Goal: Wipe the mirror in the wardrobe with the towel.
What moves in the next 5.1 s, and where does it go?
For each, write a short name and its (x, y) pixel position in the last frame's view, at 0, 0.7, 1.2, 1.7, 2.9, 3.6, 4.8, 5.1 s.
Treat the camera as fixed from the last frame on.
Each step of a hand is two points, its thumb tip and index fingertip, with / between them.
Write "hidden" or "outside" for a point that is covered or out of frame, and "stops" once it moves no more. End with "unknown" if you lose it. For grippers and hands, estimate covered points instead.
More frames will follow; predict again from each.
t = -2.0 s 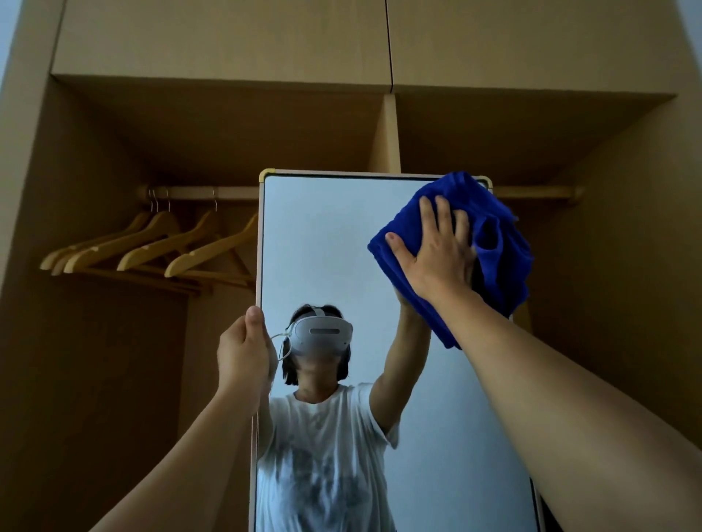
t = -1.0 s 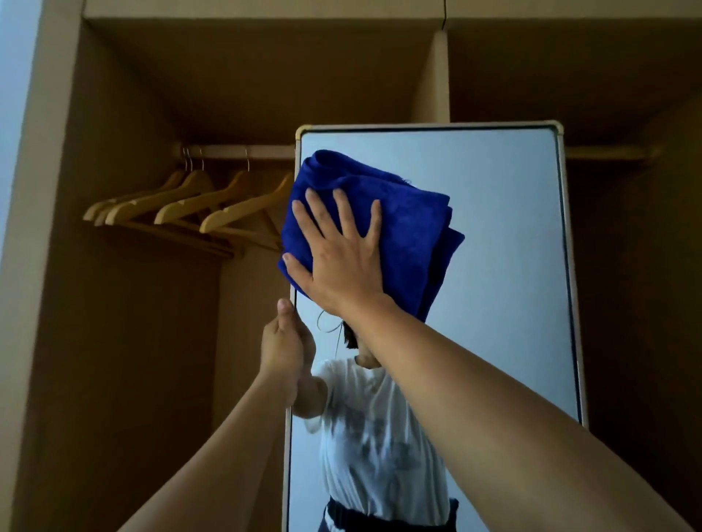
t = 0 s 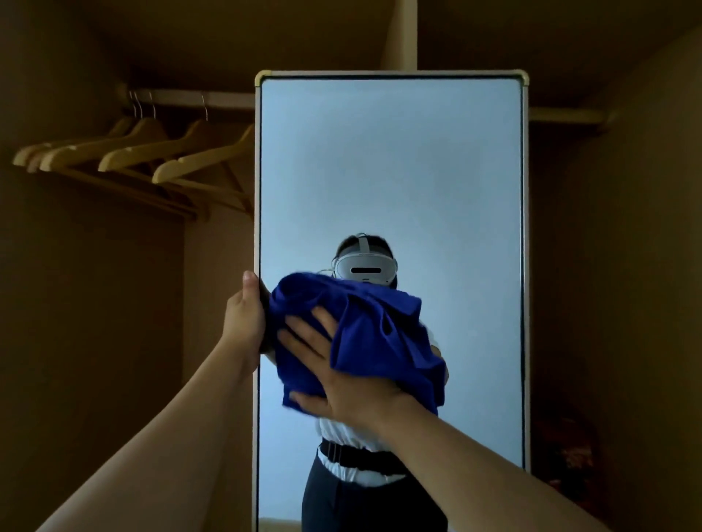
blue towel: (360, 340) (458, 151) (507, 220) (506, 311) (428, 396) (353, 380) (397, 429) (347, 490)
full-length framed mirror door: (392, 349) (384, 331) (380, 332) (381, 323) (385, 362) (393, 363) (395, 368) (394, 380)
left hand: (246, 270)/(272, 298) (239, 271)/(260, 288) (234, 272)/(262, 298) (237, 271)/(261, 298) (242, 373)/(262, 379) (251, 384)/(268, 396) (242, 422)/(271, 447) (243, 430)/(270, 457)
right hand: (295, 385)/(285, 324) (382, 155)/(409, 104) (439, 190)/(488, 155) (436, 280)/(479, 252) (374, 354)/(389, 334) (284, 348)/(291, 344) (339, 452)/(335, 391) (298, 503)/(272, 466)

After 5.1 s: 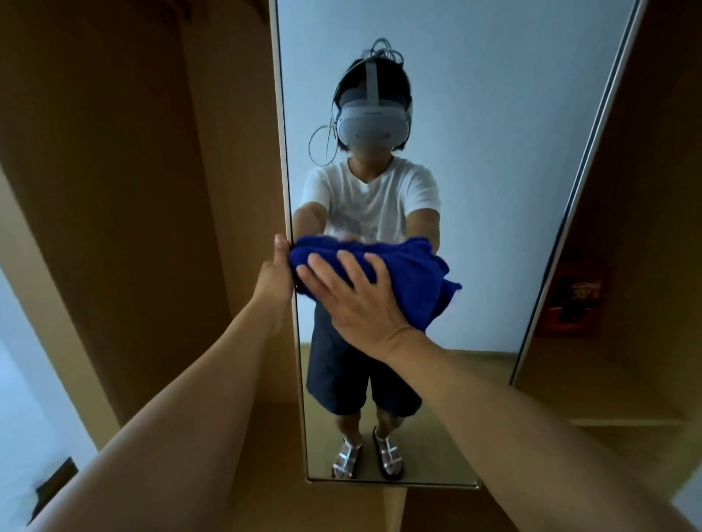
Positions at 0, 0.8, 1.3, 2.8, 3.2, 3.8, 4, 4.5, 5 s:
blue towel: (378, 280) (537, 206) (505, 325) (367, 467) (441, 468) (508, 382) (510, 381) (507, 417) (527, 444)
full-length framed mirror door: (430, 192) (417, 210) (412, 222) hidden (412, 293) (406, 279) (407, 277) (410, 262) (427, 235)
left hand: (278, 233)/(305, 258) (277, 240)/(304, 266) (276, 255)/(303, 280) unknown
right hand: (334, 287)/(308, 258) (484, 204)/(511, 152) (459, 323)/(481, 286) (358, 518)/(326, 499) (443, 517)/(397, 497) (487, 380)/(522, 362) (509, 369)/(549, 349) (513, 395)/(509, 380) (523, 415)/(518, 407)

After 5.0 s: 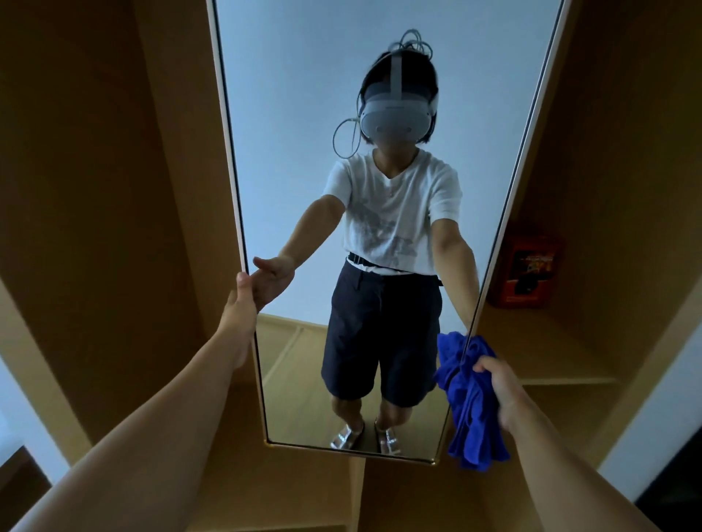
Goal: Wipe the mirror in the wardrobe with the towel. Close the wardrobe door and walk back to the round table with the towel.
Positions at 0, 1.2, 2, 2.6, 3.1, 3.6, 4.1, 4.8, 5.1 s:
blue towel: (472, 397) (477, 483) (446, 517) (394, 496) (385, 451) (373, 395) (359, 412) (357, 408) (352, 431)
full-length framed mirror door: (378, 197) (388, 174) (372, 186) (355, 195) (355, 187) (354, 191) (351, 191) (351, 196) (351, 202)
left hand: (239, 270)/(243, 277) (410, 358)/(402, 353) (404, 365)/(399, 380) (348, 350)/(345, 372) (341, 348)/(342, 357) (343, 313)/(346, 322) (343, 294)/(341, 303) (342, 291)/(337, 303) (343, 334)/(336, 379)
right hand: (469, 371)/(466, 365) (450, 429)/(458, 393) (392, 423)/(406, 396) (348, 406)/(373, 390) (355, 367)/(380, 354) (353, 344)/(397, 311) (346, 338)/(376, 327) (328, 347)/(347, 322) (317, 391)/(333, 349)

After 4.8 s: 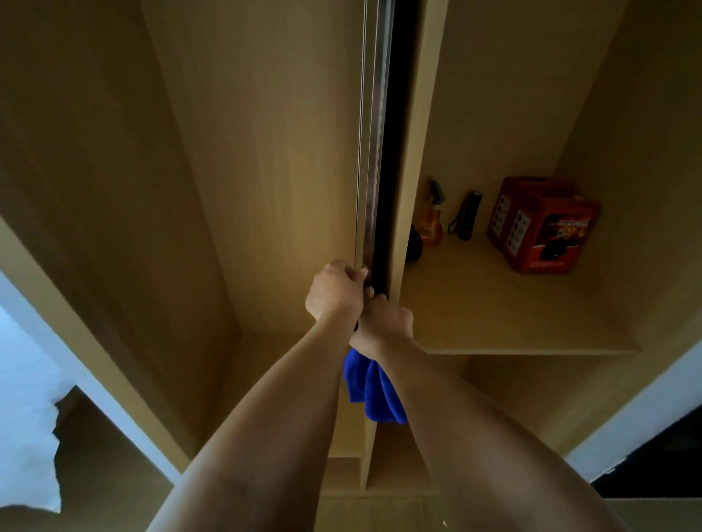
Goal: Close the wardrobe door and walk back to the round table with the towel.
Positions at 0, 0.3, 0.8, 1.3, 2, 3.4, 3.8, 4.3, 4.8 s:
blue towel: (373, 378) (368, 400) (270, 432) outside outside hidden hidden hidden hidden
full-length framed mirror door: (371, 167) (371, 175) (369, 214) (369, 214) hidden hidden hidden hidden hidden
left hand: (360, 265)/(354, 278) (360, 310)/(353, 349) (220, 401)/(227, 412) outside outside unknown
right hand: (345, 320)/(364, 295) (335, 362)/(350, 322) (253, 478)/(276, 368) outside outside unknown

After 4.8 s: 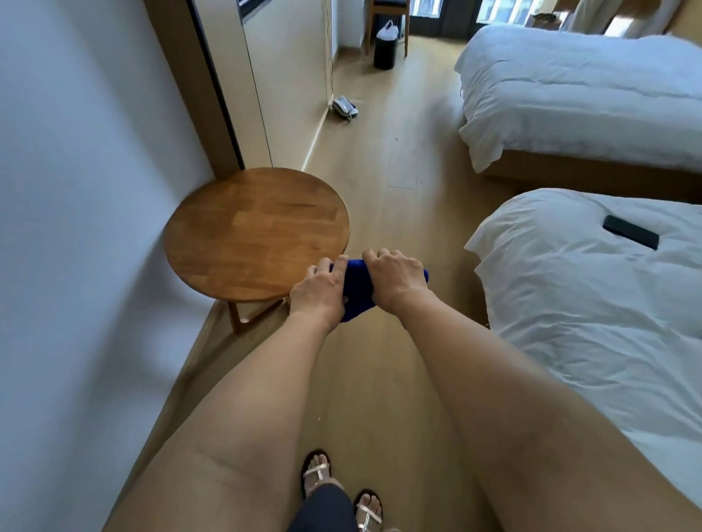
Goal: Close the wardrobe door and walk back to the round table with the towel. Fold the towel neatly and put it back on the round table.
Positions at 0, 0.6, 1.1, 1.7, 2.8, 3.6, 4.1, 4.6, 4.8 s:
blue towel: (360, 287) (325, 198) (323, 160) (314, 159) (278, 178) (282, 206) (278, 195) (275, 185) (273, 191)
left hand: (342, 291)/(342, 254) (313, 203)/(308, 172) (314, 164)/(304, 141) (313, 164)/(292, 151) (281, 183)/(261, 181) (286, 216)/(263, 216) (257, 206)/(256, 208) (256, 178)/(253, 179) (251, 189)/(247, 192)
right hand: (377, 278)/(370, 260) (336, 190)/(331, 177) (332, 153)/(323, 142) (315, 150)/(305, 145) (277, 172)/(266, 173) (290, 196)/(263, 195) (260, 187)/(267, 183) (241, 168)/(247, 178) (251, 171)/(250, 176)

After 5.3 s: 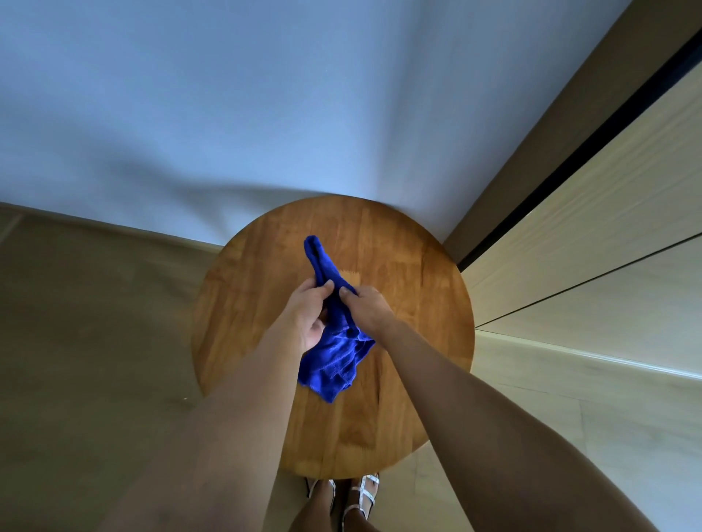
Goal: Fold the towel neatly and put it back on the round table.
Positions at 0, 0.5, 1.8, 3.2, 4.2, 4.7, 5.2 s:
blue towel: (335, 331) (325, 331) (351, 241) (340, 345) (343, 331) (348, 328) (337, 317)
left hand: (333, 285)/(341, 276) (306, 298)/(316, 279) (294, 187)/(298, 188) (302, 331)/(303, 339) (318, 326)/(315, 325) (318, 297)/(303, 295) (309, 308)/(289, 279)
right hand: (340, 289)/(344, 310) (354, 303)/(339, 301) (420, 194)/(415, 185) (391, 344)/(384, 346) (381, 324)/(381, 308) (390, 332)/(400, 327) (382, 308)/(392, 294)

